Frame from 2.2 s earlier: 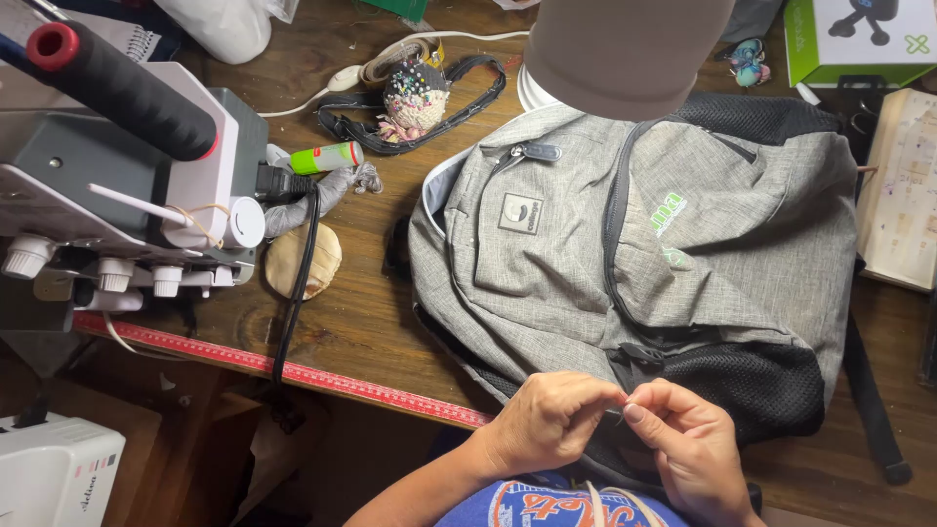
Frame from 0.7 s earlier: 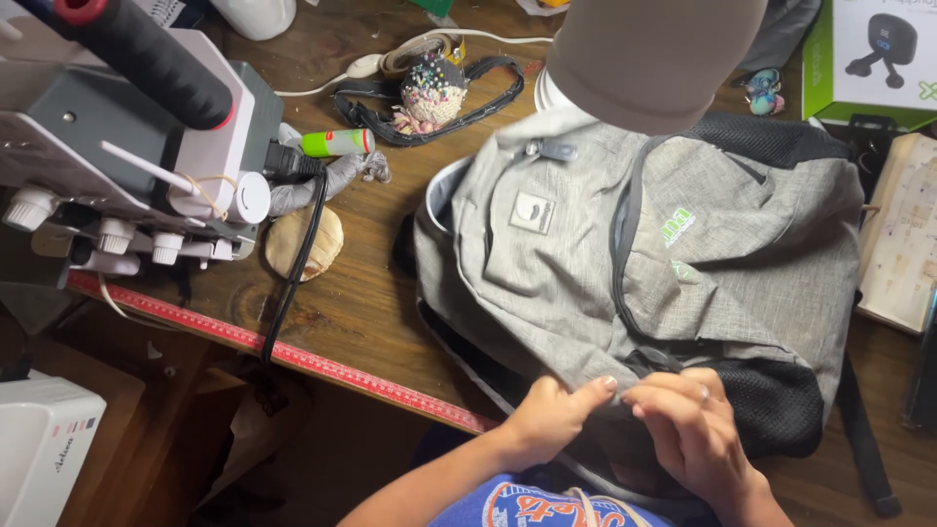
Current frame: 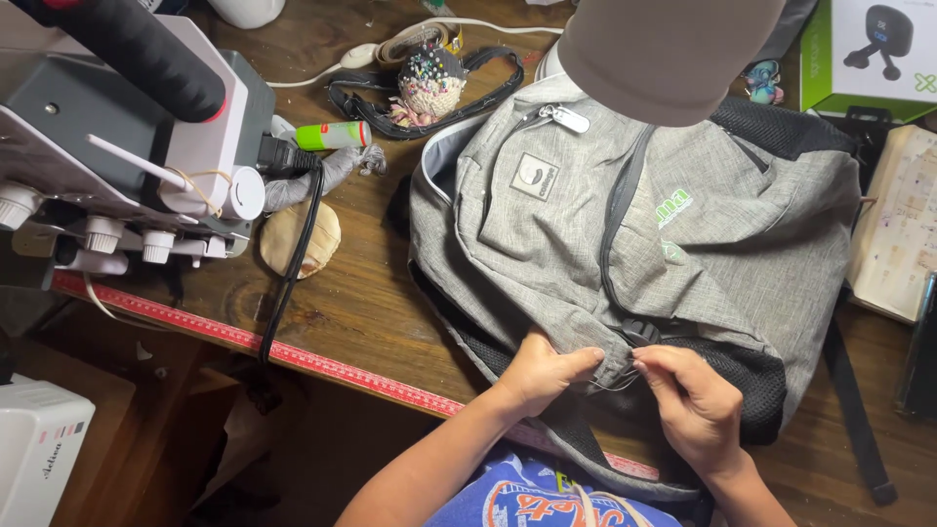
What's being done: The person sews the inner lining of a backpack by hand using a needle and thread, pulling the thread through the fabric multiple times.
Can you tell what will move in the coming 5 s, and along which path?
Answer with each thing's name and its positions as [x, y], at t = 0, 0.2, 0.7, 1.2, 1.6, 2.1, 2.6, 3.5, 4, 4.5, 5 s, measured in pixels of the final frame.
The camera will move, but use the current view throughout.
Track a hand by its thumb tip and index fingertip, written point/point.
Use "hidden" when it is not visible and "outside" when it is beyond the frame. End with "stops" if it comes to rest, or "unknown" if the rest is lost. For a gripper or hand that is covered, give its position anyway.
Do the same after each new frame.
sewing needle with thread: [631, 362] [620, 365] [624, 371] [625, 372] [625, 372] [626, 372] [626, 375] [616, 378] [615, 380] [628, 378] [582, 364]
left hand: [604, 352]/[597, 352] [608, 353]/[604, 346] [604, 361]/[600, 341] [601, 369]/[588, 363] [600, 369]/[591, 352] [601, 369]/[597, 348] [607, 375]/[603, 357] [608, 384]/[603, 354] [610, 380]/[602, 356] [594, 367]/[590, 354] [517, 364]/[508, 356]
right hand: [644, 366]/[640, 357] [645, 379]/[628, 364] [651, 384]/[632, 367] [647, 380]/[634, 366] [647, 381]/[634, 367] [646, 383]/[635, 367] [650, 387]/[634, 368] [624, 378]/[622, 366] [627, 376]/[626, 375] [622, 398]/[646, 375] [616, 388]/[637, 367]

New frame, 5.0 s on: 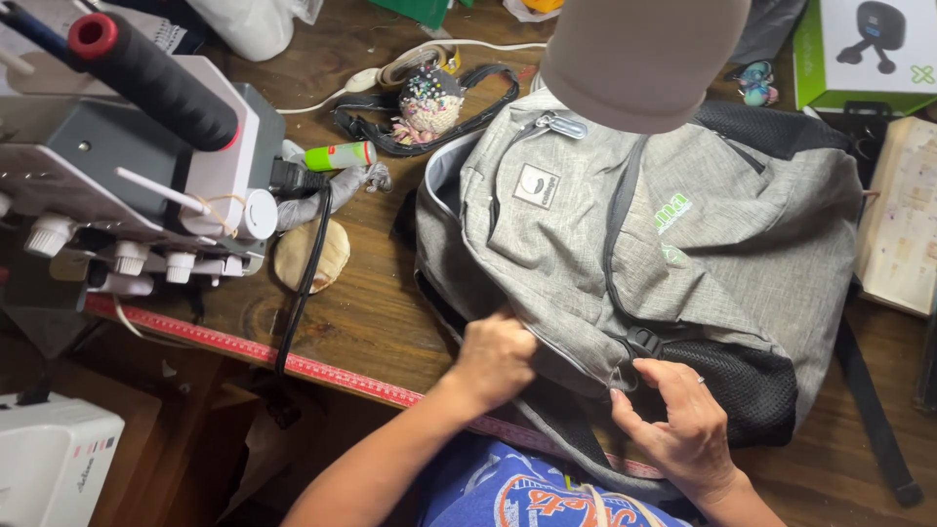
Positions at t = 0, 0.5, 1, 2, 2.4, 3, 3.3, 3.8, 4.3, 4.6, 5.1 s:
gray backpack: [635, 269] [633, 266] [622, 252] stops
sewing needle with thread: [584, 365] [527, 350] [610, 348] [571, 362] [576, 378] [576, 379] [577, 381] [576, 383] [568, 390] stops
left hand: [523, 368]/[514, 361] [510, 347]/[517, 339] [587, 354]/[593, 339] [542, 349]/[551, 344] [569, 380]/[558, 389] [558, 395]/[563, 383] [567, 394]/[561, 400] [570, 400]/[584, 394] [561, 401]/[562, 406] [557, 404]/[558, 410] [559, 405]/[551, 410]
right hand: [620, 389]/[639, 367] [616, 401]/[631, 370] [556, 393]/[562, 380] [581, 380]/[569, 379] [584, 384]/[571, 385] [582, 385]/[567, 373] [582, 386]/[566, 376] [580, 389]/[567, 371] [571, 397]/[565, 382] [565, 398]/[566, 390] [567, 399]/[559, 396]

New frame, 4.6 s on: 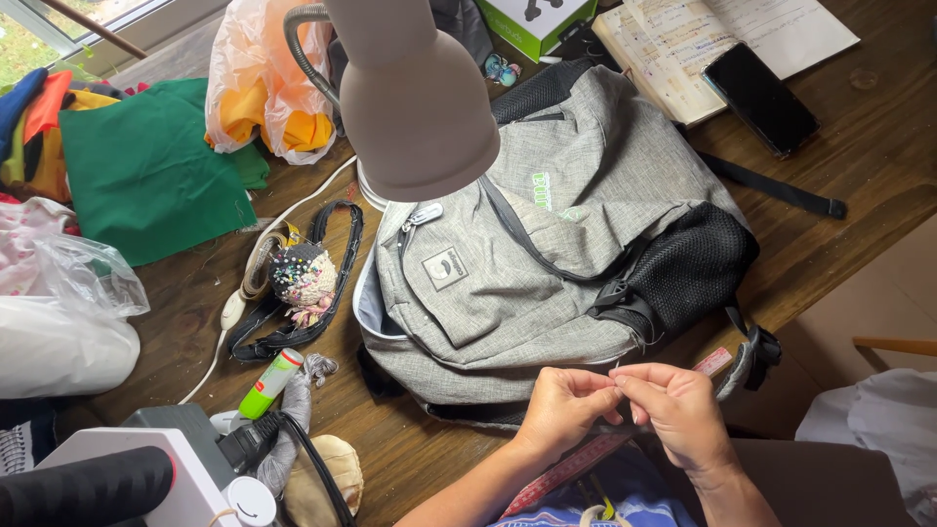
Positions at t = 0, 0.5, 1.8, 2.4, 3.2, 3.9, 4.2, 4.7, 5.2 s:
sewing needle with thread: [613, 376] [615, 379] [616, 378] [618, 378] [614, 383] [611, 379] [611, 384] [619, 387] [621, 400]
left hand: [622, 392]/[626, 394] [623, 390]/[621, 400] [621, 393]/[620, 402] [623, 391]/[625, 385] [610, 375]/[617, 390] [606, 382]/[606, 395] [607, 383]/[608, 398] [614, 394]/[618, 401] [619, 396]/[618, 406]
right hand: [619, 379]/[612, 374] [621, 379]/[613, 383] [619, 375]/[615, 385] [622, 379]/[618, 388] [619, 393]/[614, 400] [621, 378]/[616, 378] [621, 387]/[615, 395] [630, 403]/[620, 401] [626, 427]/[627, 441]

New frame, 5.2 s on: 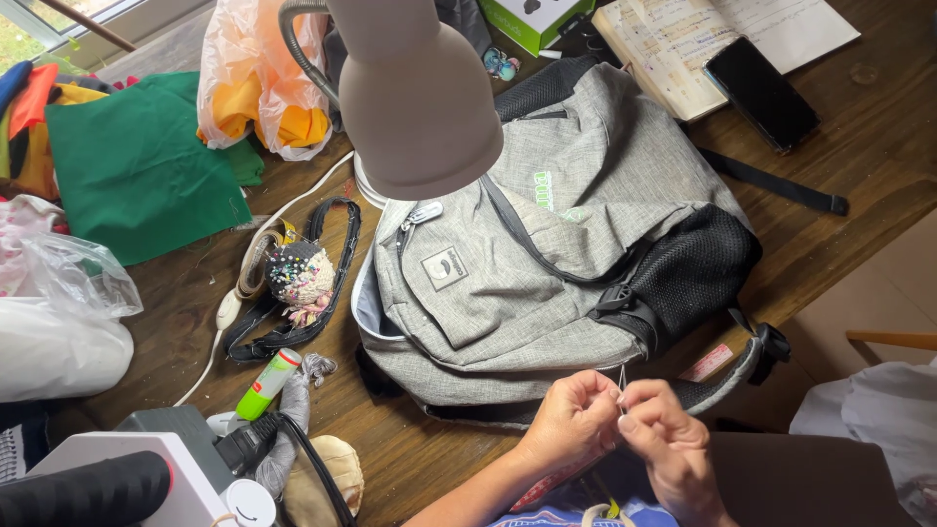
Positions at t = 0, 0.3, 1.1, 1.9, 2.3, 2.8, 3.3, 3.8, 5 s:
gray backpack: [550, 249] [550, 249] [550, 249] [550, 249] [553, 250] [553, 253] [600, 289] [610, 280] [580, 279]
sewing needle with thread: [621, 398] [633, 410] [626, 408] [640, 394] [657, 367] hidden hidden hidden [704, 185]
left hand: [619, 395]/[618, 404] [611, 395]/[617, 403] [622, 393]/[625, 405] [633, 406]/[635, 397] [618, 346]/[636, 323] [652, 324]/[663, 308] [681, 320]/[694, 311] [655, 298]/[670, 299] [651, 223]/[657, 224]
right hand: [626, 426]/[627, 440] [652, 427]/[653, 424] [628, 427]/[630, 402] [655, 401]/[652, 401] [671, 366]/[666, 368] [620, 339]/[672, 318] [728, 329]/[721, 301] [708, 225]/[688, 220] [745, 178]/[731, 186]

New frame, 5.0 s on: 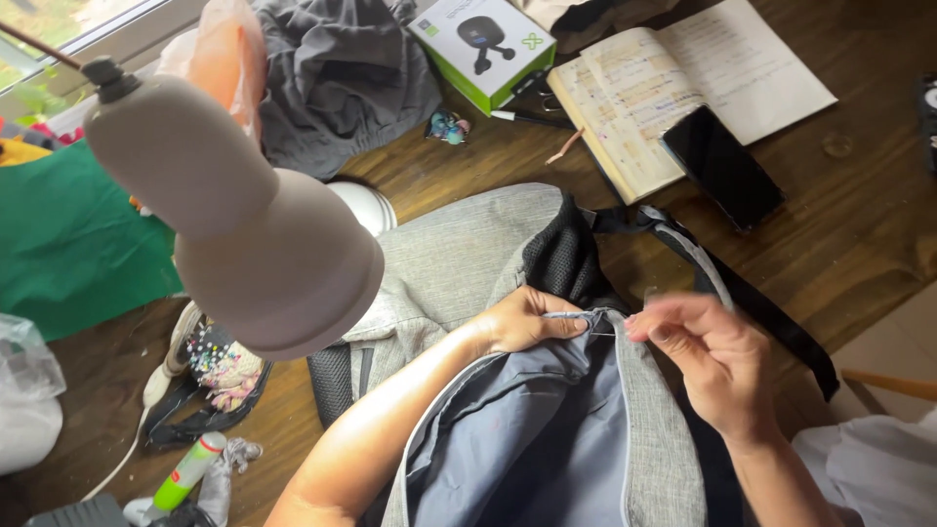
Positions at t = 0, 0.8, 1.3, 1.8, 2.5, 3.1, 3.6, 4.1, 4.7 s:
gray backpack: [520, 366] [521, 388] [521, 409] [727, 472] [661, 446] [614, 440] [651, 474] [731, 477] [726, 494]
left hand: [583, 326]/[592, 324] [603, 373]/[601, 323] [605, 371]/[601, 333] [729, 420]/[712, 348] [566, 472]/[550, 403] [531, 382]/[530, 380] [531, 394]/[548, 374] [587, 366]/[587, 358] [561, 395]/[548, 294]
right hand: [655, 323]/[644, 326] [617, 422]/[646, 356] [648, 385]/[652, 358] [874, 270]/[857, 270] [566, 328]/[569, 359] [540, 316]/[533, 341] [571, 407]/[524, 351] [575, 307]/[575, 304] [548, 364]/[551, 377]

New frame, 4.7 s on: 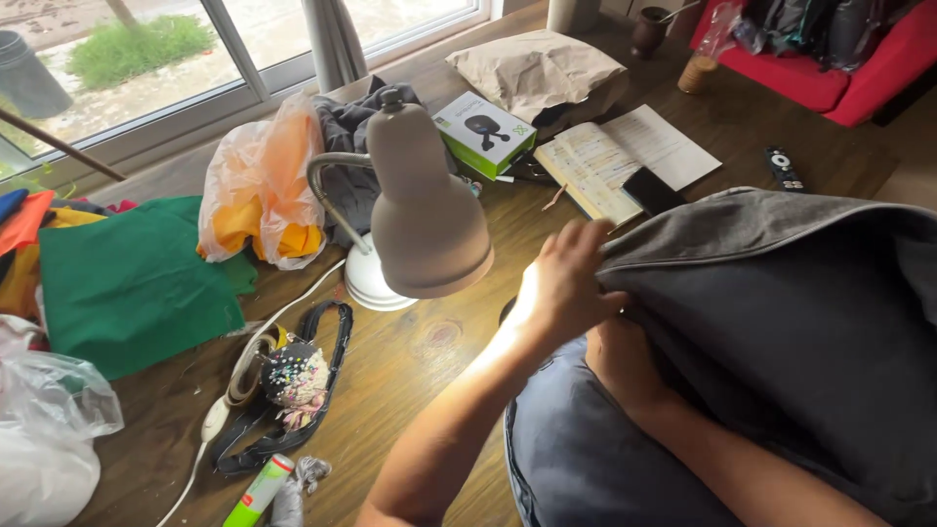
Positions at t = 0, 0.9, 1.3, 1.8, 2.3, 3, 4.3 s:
gray backpack: [739, 366] [748, 348] [736, 324] [715, 306] [702, 306] [677, 275] [665, 279]
left hand: [624, 303]/[613, 224] [704, 237]/[672, 216] [622, 259]/[628, 190] [568, 282]/[565, 256] [564, 294]/[564, 273] [571, 281]/[553, 298] [563, 315]/[565, 331]
right hand: [591, 322]/[594, 331] [596, 312]/[594, 310] [590, 314]/[593, 319] [595, 305]/[593, 306] [605, 305]/[601, 308] [597, 303]/[586, 303] [586, 322]/[585, 319]

